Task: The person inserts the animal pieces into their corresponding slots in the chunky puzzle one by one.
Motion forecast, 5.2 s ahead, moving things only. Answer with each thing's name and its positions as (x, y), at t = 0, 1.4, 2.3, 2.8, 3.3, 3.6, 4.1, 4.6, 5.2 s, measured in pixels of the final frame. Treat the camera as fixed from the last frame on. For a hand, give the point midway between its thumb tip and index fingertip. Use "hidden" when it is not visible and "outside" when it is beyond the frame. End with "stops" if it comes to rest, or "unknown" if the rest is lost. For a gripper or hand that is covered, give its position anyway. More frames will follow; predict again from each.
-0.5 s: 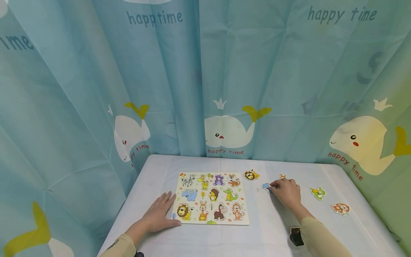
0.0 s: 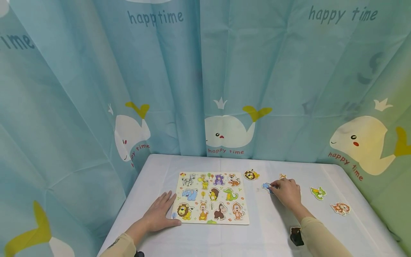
blue elephant puzzle piece: (268, 187) (248, 179) (209, 186) (199, 188) (190, 192) (188, 193) stops
right hand: (271, 189) (250, 181) (210, 186) (199, 189) (192, 191) (191, 192) stops

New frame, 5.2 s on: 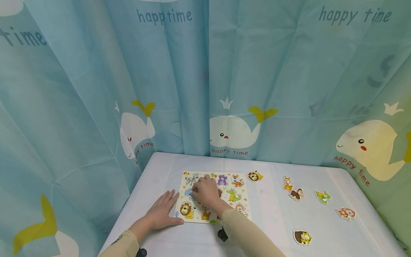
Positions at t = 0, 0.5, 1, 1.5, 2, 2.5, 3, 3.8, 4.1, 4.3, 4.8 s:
right hand: (192, 193) (191, 193) (191, 194) (192, 193) (191, 194) (194, 190) (202, 187) (225, 181) (235, 182) (243, 182) (263, 183)

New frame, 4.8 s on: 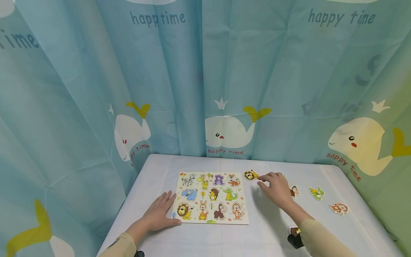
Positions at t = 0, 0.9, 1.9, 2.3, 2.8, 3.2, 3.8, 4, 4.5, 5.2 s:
brown and yellow hedgehog puzzle piece: (295, 231) (295, 231) (295, 231) (295, 231) (295, 231) (296, 233) (293, 232) (293, 233) (294, 219) (295, 218)
right hand: (258, 181) (279, 184) (301, 185) (306, 192) (301, 227) (299, 235) (295, 235) (295, 235) (297, 223) (296, 220)

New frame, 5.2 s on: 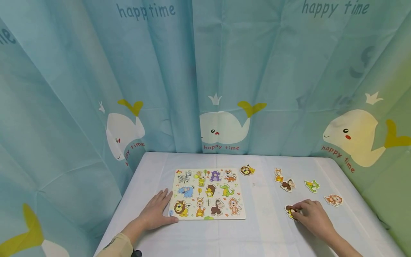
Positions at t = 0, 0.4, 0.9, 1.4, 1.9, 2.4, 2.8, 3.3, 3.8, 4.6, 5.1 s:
brown and yellow hedgehog puzzle piece: (292, 212) (292, 212) (291, 210) (276, 197) (250, 189) (230, 187) (222, 188) (214, 189) (211, 191) stops
right hand: (293, 214) (292, 214) (292, 212) (276, 198) (250, 190) (231, 188) (223, 187) (216, 187) (212, 189) stops

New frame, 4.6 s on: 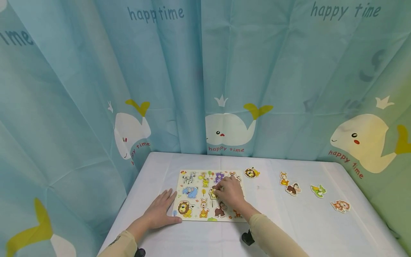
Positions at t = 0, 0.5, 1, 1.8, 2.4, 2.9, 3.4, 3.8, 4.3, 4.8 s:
right hand: (214, 193) (214, 193) (214, 193) (214, 193) (214, 193) (217, 191) (228, 181) (232, 182) (248, 178) (270, 178)

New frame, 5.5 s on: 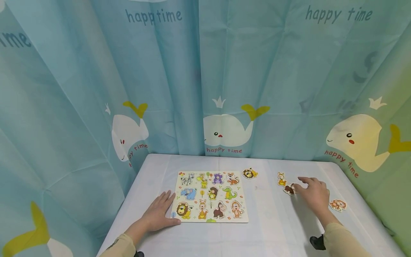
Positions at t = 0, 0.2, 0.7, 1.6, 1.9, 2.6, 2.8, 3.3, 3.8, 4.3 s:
green crocodile puzzle piece: (315, 190) (315, 190) (314, 189) (314, 189) (314, 189) (314, 189) (314, 189) (314, 189) (311, 184) (292, 177)
right hand: (298, 183) (305, 184) (316, 190) (323, 192) (322, 192) (322, 192) (322, 193) (322, 194) (318, 186) (296, 179)

